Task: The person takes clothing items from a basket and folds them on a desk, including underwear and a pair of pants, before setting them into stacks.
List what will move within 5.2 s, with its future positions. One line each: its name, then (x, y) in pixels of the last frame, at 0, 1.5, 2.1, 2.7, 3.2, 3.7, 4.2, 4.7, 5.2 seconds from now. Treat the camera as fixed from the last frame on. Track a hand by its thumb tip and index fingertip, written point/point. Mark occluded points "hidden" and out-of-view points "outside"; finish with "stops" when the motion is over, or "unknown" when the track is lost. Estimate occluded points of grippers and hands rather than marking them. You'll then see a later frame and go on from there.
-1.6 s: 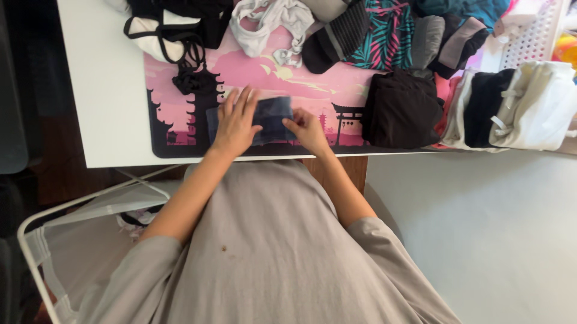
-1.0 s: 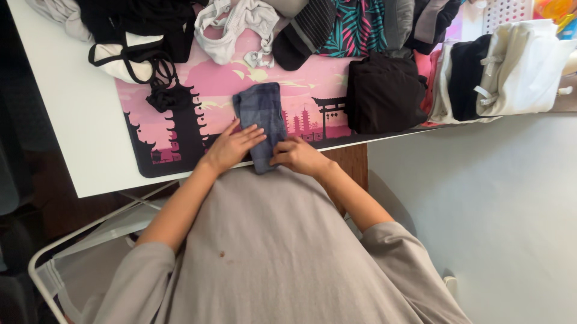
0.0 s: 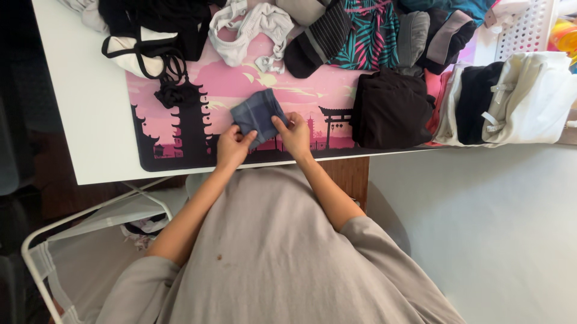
blue plaid underwear: (258, 115) hidden (338, 105) stops
black garment with white trim: (167, 18) outside (401, 101) (323, 109) (283, 98) (286, 55) (160, 29) (217, 86) (227, 85)
white bikini top with black straps: (142, 56) (91, 25) outside outside stops
pale gray underwear: (250, 30) (250, 30) (250, 30) (240, 23) (203, 3) outside stops
black and gray striped garment: (317, 41) (317, 41) (317, 41) (301, 40) outside outside stops
left hand: (256, 133)/(248, 133) (202, 131)/(187, 96) (233, 44)/(223, 12) (269, 62)/(274, 52) outside (246, 60)/(242, 22) (78, 77)/(74, 82) (176, 134)/(148, 95) (82, 126)/(69, 126)
right hand: (273, 115)/(280, 117) outside (423, 88)/(407, 68) (365, 107)/(348, 95) (325, 85)/(304, 76) (370, 14)/(345, 1) (320, 66)/(323, 35) (307, 119)/(312, 91) (370, 100)/(374, 93)

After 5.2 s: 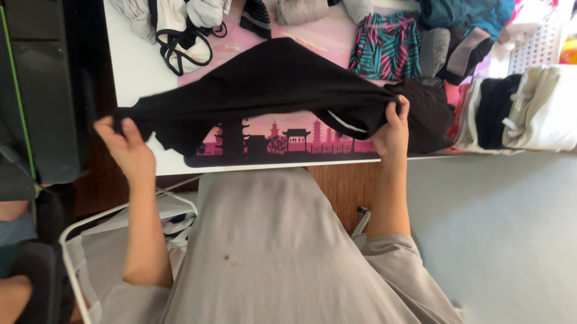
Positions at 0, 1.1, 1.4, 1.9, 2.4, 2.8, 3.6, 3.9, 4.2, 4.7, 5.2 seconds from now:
black garment with white trim: (266, 86) (300, 220) (294, 215) (317, 230) (334, 279) (327, 240) (307, 237) (336, 292) (362, 253) (368, 263) (327, 200)
left hand: (130, 121)/(119, 121) (182, 229)/(195, 217) (208, 227)/(204, 212) (220, 228)/(201, 214) (351, 307)/(353, 293) (267, 244)/(278, 227) (292, 242)/(305, 228) (361, 287)/(368, 282) (302, 268)/(305, 253) (303, 276)/(307, 257) (155, 204)/(151, 201)
right hand: (391, 103)/(395, 98) (366, 226)/(362, 214) (373, 217)/(372, 208) (400, 235)/(403, 215) (332, 243)/(332, 226) (400, 229)/(410, 225) (395, 234)/(395, 214) (355, 264)/(350, 246) (414, 259)/(411, 246) (415, 267)/(413, 246) (485, 163)/(459, 147)

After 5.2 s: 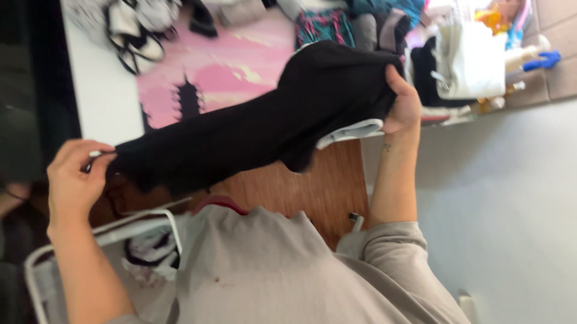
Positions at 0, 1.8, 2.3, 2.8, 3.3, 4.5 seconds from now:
black garment with white trim: (266, 126) (196, 70) (188, 75) (171, 49) (206, 104) (213, 113)
left hand: (111, 152)/(107, 147) (91, 95)/(88, 89) unknown
right hand: (391, 67)/(367, 60) (312, 62)/(316, 67) outside outside (295, 73)/(295, 54) (285, 80)/(285, 70)

